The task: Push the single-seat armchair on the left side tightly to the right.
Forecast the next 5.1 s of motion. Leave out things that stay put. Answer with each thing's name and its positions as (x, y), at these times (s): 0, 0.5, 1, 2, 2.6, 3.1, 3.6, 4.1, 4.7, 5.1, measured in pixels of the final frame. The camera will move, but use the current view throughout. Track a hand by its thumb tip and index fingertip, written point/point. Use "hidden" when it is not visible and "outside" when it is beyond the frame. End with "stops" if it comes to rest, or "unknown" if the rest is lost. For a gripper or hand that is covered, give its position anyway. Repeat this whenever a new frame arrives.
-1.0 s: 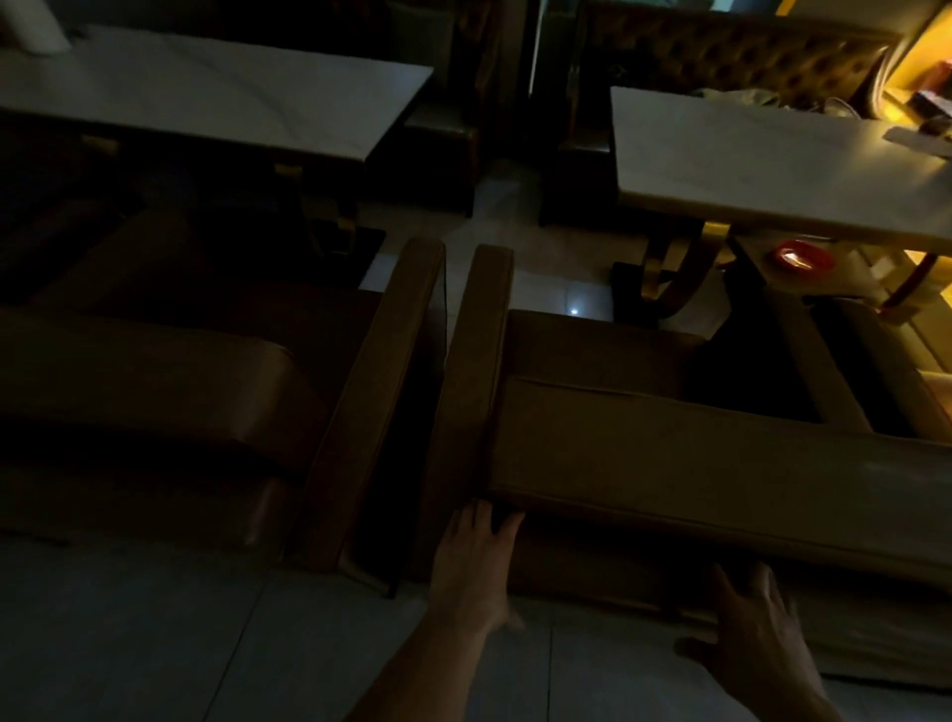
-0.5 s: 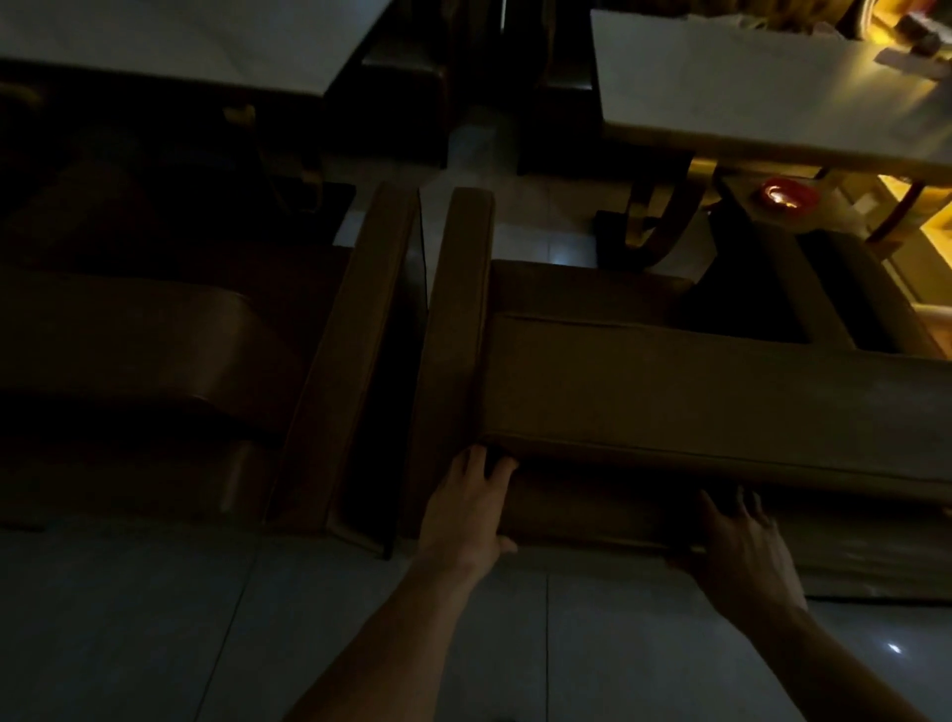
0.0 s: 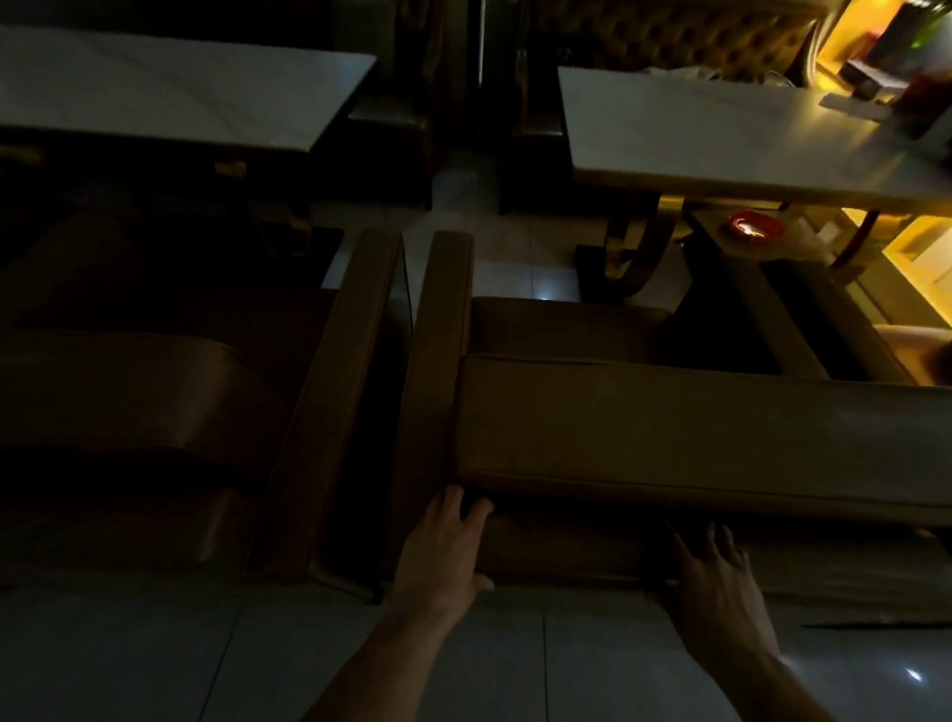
brown leather armchair: (654, 432) (654, 434) (657, 431) (599, 425) stops
brown leather armchair: (878, 335) (878, 335) (878, 335) (878, 335) (878, 335) (878, 335) outside outside outside outside
left hand: (498, 575)/(493, 495) (499, 585)/(487, 500) (506, 573)/(494, 490) (817, 648)/(758, 536) outside outside outside outside outside outside
right hand: (640, 578)/(664, 505) (643, 583)/(661, 506) (649, 572)/(665, 495) outside outside outside outside outside outside outside

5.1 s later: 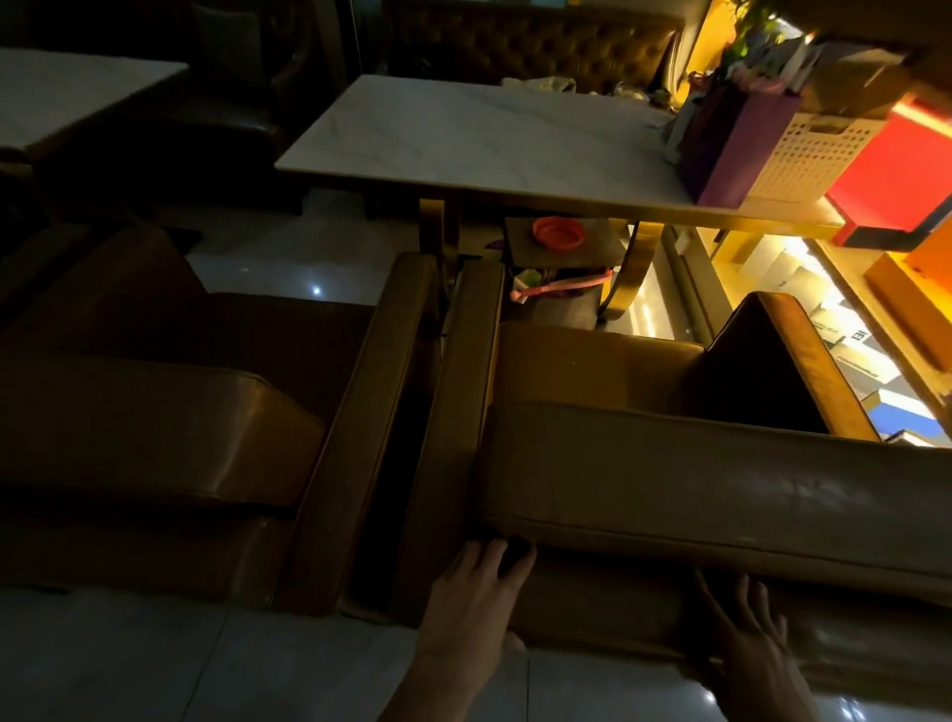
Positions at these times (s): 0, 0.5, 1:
left hand: (518, 628)/(537, 539) (543, 626)/(550, 531) (547, 635)/(544, 534)
right hand: (669, 650)/(737, 557) (685, 632)/(725, 549) (691, 645)/(715, 554)

